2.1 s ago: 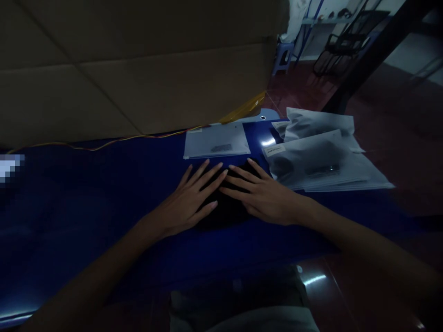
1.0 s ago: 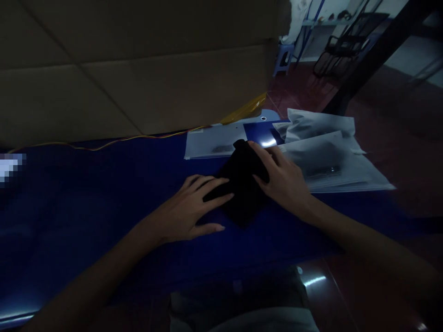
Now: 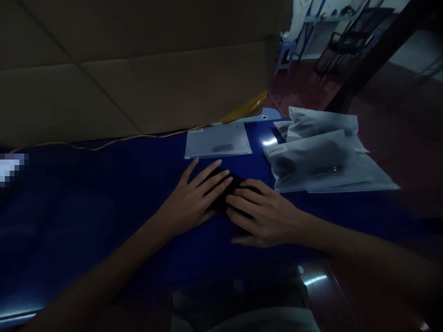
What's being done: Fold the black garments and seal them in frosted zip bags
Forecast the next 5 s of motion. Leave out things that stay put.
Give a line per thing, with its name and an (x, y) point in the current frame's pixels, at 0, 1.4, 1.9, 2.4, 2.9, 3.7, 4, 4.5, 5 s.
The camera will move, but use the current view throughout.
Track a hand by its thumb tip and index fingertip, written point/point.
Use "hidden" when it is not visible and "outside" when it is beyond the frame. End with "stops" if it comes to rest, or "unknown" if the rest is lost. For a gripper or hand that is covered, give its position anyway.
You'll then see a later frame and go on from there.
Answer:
black garment: (227, 194) (225, 212) (222, 209) (225, 203) (235, 194) (232, 194) (234, 190) (235, 183) (243, 186)
frosted zip bag: (218, 141) (224, 156) (230, 160) (224, 158) (229, 167) (229, 170) (232, 177) (237, 173) (243, 177)
left hand: (221, 203)/(237, 181) (199, 179)/(207, 176) (204, 187)/(214, 180) (211, 184)/(215, 181) (215, 193)/(223, 191) (216, 194)/(225, 194) (222, 200)/(233, 196) (214, 202)/(230, 190) (220, 208)/(228, 205)
right hand: (230, 237)/(229, 213) (239, 206)/(224, 203) (234, 205)/(223, 202) (245, 192)/(218, 179) (251, 181)/(235, 169) (238, 195)/(226, 190) (244, 189)/(229, 183) (241, 192)/(231, 189) (228, 222)/(222, 222)

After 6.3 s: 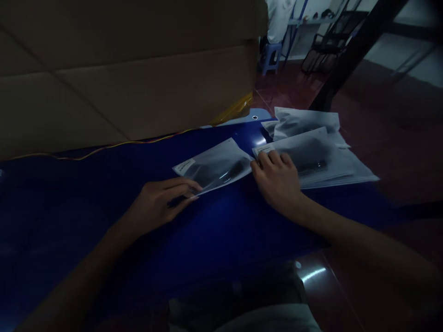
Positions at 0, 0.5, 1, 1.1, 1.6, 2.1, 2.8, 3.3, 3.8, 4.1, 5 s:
black garment: (216, 172) (222, 186) (271, 131) (288, 126) (277, 134) (277, 134) (277, 134) (277, 134) (257, 135) (222, 156) (204, 155)
frosted zip bag: (215, 167) (219, 183) (271, 129) (288, 125) (273, 136) (273, 136) (273, 136) (273, 136) (257, 138) (224, 160) (203, 162)
left hand: (197, 197)/(194, 201) (203, 213)/(198, 219) (206, 202)/(214, 183) (207, 204)/(214, 182) (208, 208)/(215, 180) (208, 209)/(214, 180) (208, 209)/(214, 180) (207, 209)/(215, 181) (206, 207)/(215, 180) (210, 209)/(218, 181) (203, 192)/(203, 193)
right hand: (261, 167)/(255, 170) (242, 180)/(219, 172) (284, 136)/(271, 116) (293, 134)/(284, 113) (230, 191)/(223, 162) (223, 208)/(212, 181) (224, 208)/(213, 181) (234, 181)/(235, 173) (241, 169)/(241, 154) (227, 193)/(217, 181) (233, 188)/(227, 189)

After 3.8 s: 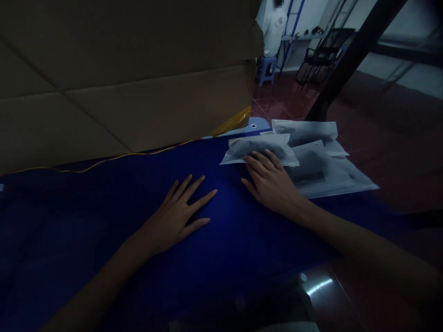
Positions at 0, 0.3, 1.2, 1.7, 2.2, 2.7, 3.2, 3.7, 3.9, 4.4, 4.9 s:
black garment: (258, 149) (225, 172) (209, 176) (213, 181) (213, 175) (214, 174) (219, 181) (225, 195) (226, 200) (220, 240) (225, 209)
frosted zip bag: (258, 149) (226, 172) (206, 175) (207, 178) (211, 173) (212, 170) (217, 176) (225, 187) (225, 189) (221, 190) (181, 162)
left hand: (208, 218)/(217, 191) (212, 220)/(220, 192) (205, 204)/(205, 205) (211, 209)/(223, 211) (183, 187)/(192, 180) (191, 192)/(187, 185) (193, 195)/(198, 195) (210, 211)/(219, 205) (209, 213)/(218, 185) (210, 218)/(212, 187) (163, 179)/(165, 170)
right hand: (242, 179)/(242, 164) (229, 204)/(219, 191) (235, 199)/(229, 200) (227, 213)/(224, 213) (238, 199)/(241, 203) (253, 181)/(251, 183) (233, 209)/(215, 203) (239, 199)/(226, 196) (234, 202)/(224, 199) (229, 242)/(223, 241) (232, 227)/(219, 207)

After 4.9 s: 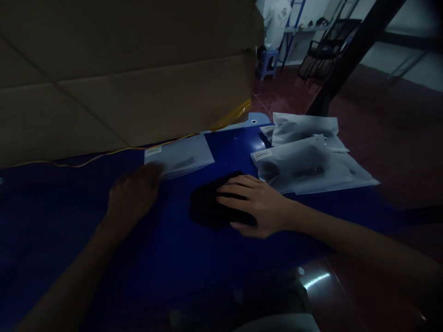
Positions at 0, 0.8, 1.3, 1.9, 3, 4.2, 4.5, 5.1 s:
black garment: (220, 201) (216, 199) (226, 200) (220, 202) (207, 190) (206, 223) (207, 221) (202, 213)
frosted zip bag: (179, 157) (164, 160) stops
left hand: (161, 174)/(164, 165) (207, 213)/(207, 173) (200, 201)/(203, 167) (201, 208)/(200, 198) (178, 187)/(172, 174) (206, 221)/(217, 216) (211, 211)/(209, 186) (204, 212)/(213, 195)
right hand: (231, 222)/(217, 202) (229, 215)/(220, 198) (240, 173)/(237, 174) (226, 225)/(217, 206) (248, 178)/(243, 168) (250, 183)/(236, 169) (248, 177)/(239, 172) (254, 206)/(253, 207)

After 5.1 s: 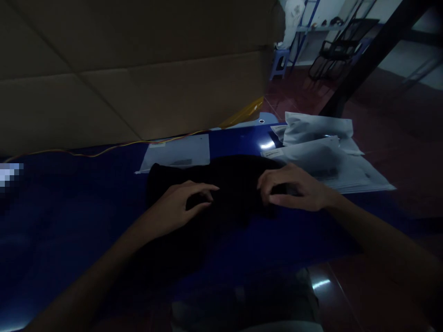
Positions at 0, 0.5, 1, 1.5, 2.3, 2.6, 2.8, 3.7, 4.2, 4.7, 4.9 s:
left hand: (213, 206)/(221, 190) (217, 247)/(228, 192) (204, 255)/(222, 192) (208, 245)/(220, 188) (207, 250)/(220, 188) (208, 248)/(220, 188) (210, 242)/(222, 190) (187, 263)/(189, 263) (180, 264)/(181, 263) (183, 258)/(182, 256) (186, 256)/(177, 250)
right hand: (266, 202)/(264, 204) (246, 203)/(233, 179) (250, 213)/(233, 181) (256, 259)/(222, 213) (239, 221)/(224, 189) (240, 224)/(225, 187) (243, 234)/(224, 194) (260, 238)/(252, 229) (284, 244)/(254, 219) (277, 227)/(276, 221) (272, 221)/(276, 217)

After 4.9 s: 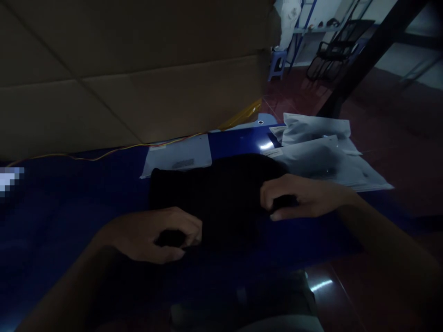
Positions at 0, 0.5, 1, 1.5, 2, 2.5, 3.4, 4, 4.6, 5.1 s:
black garment: (217, 207) (216, 201) (223, 193) (223, 191) (226, 189) (239, 194) (223, 198) (228, 187) (227, 186) (223, 189)
left hand: (187, 259)/(179, 252) (191, 186)/(193, 179) (201, 191)/(204, 170) (213, 206)/(222, 182) (205, 209)/(215, 183) (223, 217)/(233, 189) (215, 205)/(226, 182) (223, 225)/(232, 189) (227, 224)/(233, 185) (220, 207)/(228, 175)
right hand: (272, 222)/(276, 218) (265, 153)/(260, 158) (255, 177)/(241, 164) (251, 189)/(235, 174) (262, 172)/(260, 167) (264, 162)/(258, 154) (236, 228)/(217, 213) (250, 177)/(251, 162) (249, 191)/(236, 170) (241, 207)/(223, 199)

